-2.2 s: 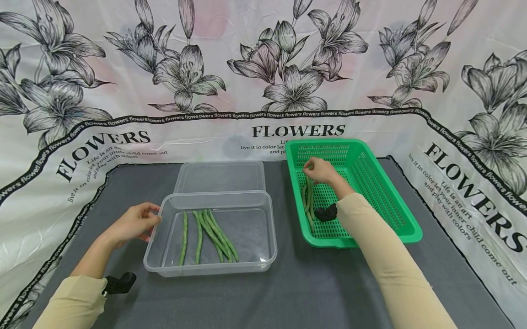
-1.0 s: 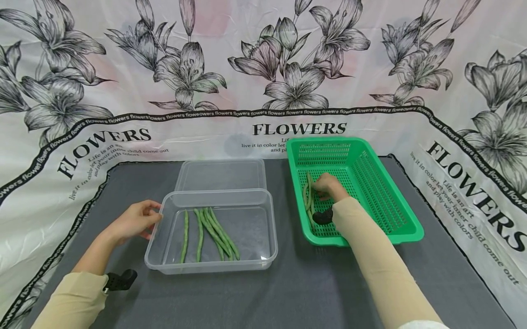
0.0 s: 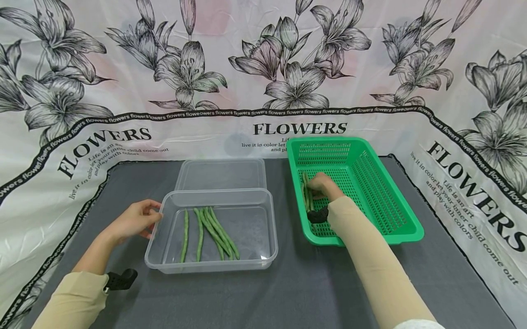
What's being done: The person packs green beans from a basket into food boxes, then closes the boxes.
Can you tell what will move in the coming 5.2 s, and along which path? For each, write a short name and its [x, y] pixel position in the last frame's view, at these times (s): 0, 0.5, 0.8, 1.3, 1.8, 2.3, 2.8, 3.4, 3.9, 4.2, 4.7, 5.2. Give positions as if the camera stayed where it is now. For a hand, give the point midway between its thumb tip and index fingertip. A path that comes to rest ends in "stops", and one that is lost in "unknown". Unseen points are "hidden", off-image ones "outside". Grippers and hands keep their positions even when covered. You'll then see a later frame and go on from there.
green bean: [310, 197] [314, 190] [319, 181] [322, 168] [313, 162] [294, 166] [273, 178] [254, 193] [239, 206] [233, 213] [228, 219] [229, 227]
right hand: [312, 186] [321, 176] [320, 169] [322, 156] [313, 149] [294, 154] [274, 166] [252, 180] [237, 192] [231, 200] [229, 207] [230, 213]

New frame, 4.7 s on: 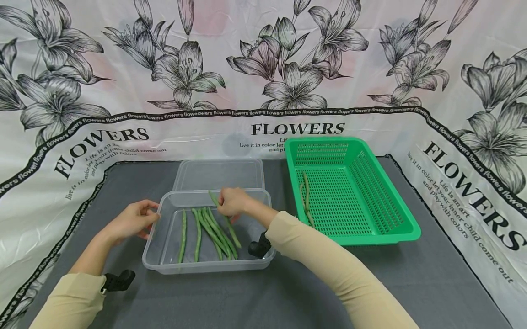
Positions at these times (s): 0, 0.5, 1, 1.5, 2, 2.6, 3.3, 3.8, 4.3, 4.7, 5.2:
green bean: [226, 219] [227, 227] [230, 233] stops
right hand: [227, 207] [228, 213] [226, 213] [224, 202] [232, 184] [249, 156] [286, 141] [301, 147] [308, 164] [313, 172] [310, 184]

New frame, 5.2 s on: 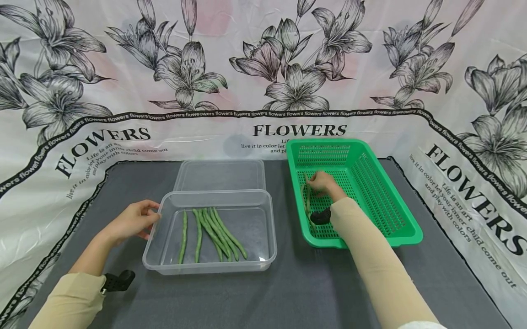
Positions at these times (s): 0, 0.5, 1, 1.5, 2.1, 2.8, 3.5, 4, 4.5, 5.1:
green bean: [309, 192] [308, 193] [309, 193] [313, 184] [314, 167] [302, 164] [274, 170] [257, 182] [241, 199] [230, 216]
right hand: [312, 185] [312, 189] [316, 186] [318, 179] [318, 163] [304, 155] [276, 164] [259, 177] [240, 191] [234, 209]

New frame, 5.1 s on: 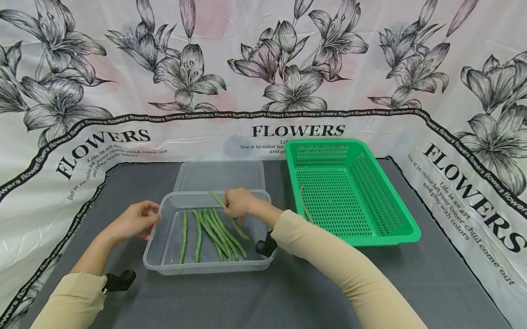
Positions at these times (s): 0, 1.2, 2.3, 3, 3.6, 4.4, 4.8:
green bean: [230, 216] [239, 228] stops
right hand: [234, 209] [233, 195] [279, 147] [305, 162] [308, 184] [306, 196] [304, 195]

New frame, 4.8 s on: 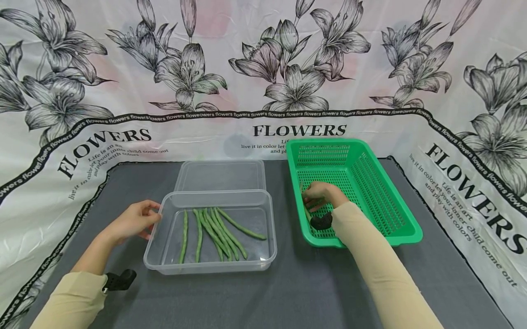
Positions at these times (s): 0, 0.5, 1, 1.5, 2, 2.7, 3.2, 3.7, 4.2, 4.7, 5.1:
green bean: [306, 207] [308, 201] [313, 182] [309, 170] [294, 173] [259, 184] [243, 210] [235, 225] [234, 232] [240, 235] [240, 235]
right hand: [305, 195] [309, 189] [313, 173] [308, 161] [292, 160] [259, 176] [240, 197] [233, 213] [232, 219] [235, 204] [244, 189]

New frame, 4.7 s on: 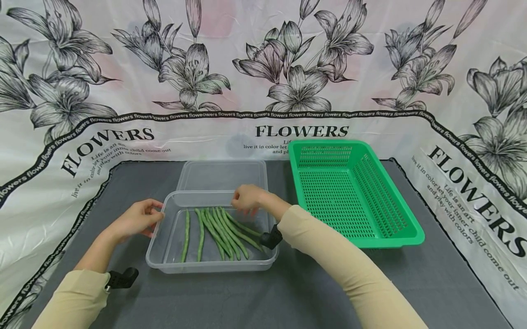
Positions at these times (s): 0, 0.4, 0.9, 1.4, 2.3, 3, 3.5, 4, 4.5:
clear plastic lid: [224, 182] [224, 182] [224, 182] [224, 182] [224, 182] [222, 181] [221, 180] [217, 168] [214, 158]
left hand: [170, 210] [171, 209] [170, 196] [169, 183] [176, 182] [177, 185] [174, 183] [168, 177] [165, 170]
right hand: [237, 203] [246, 189] [260, 177] [267, 177] [267, 186] [267, 183] [267, 178] [269, 170] [269, 157]

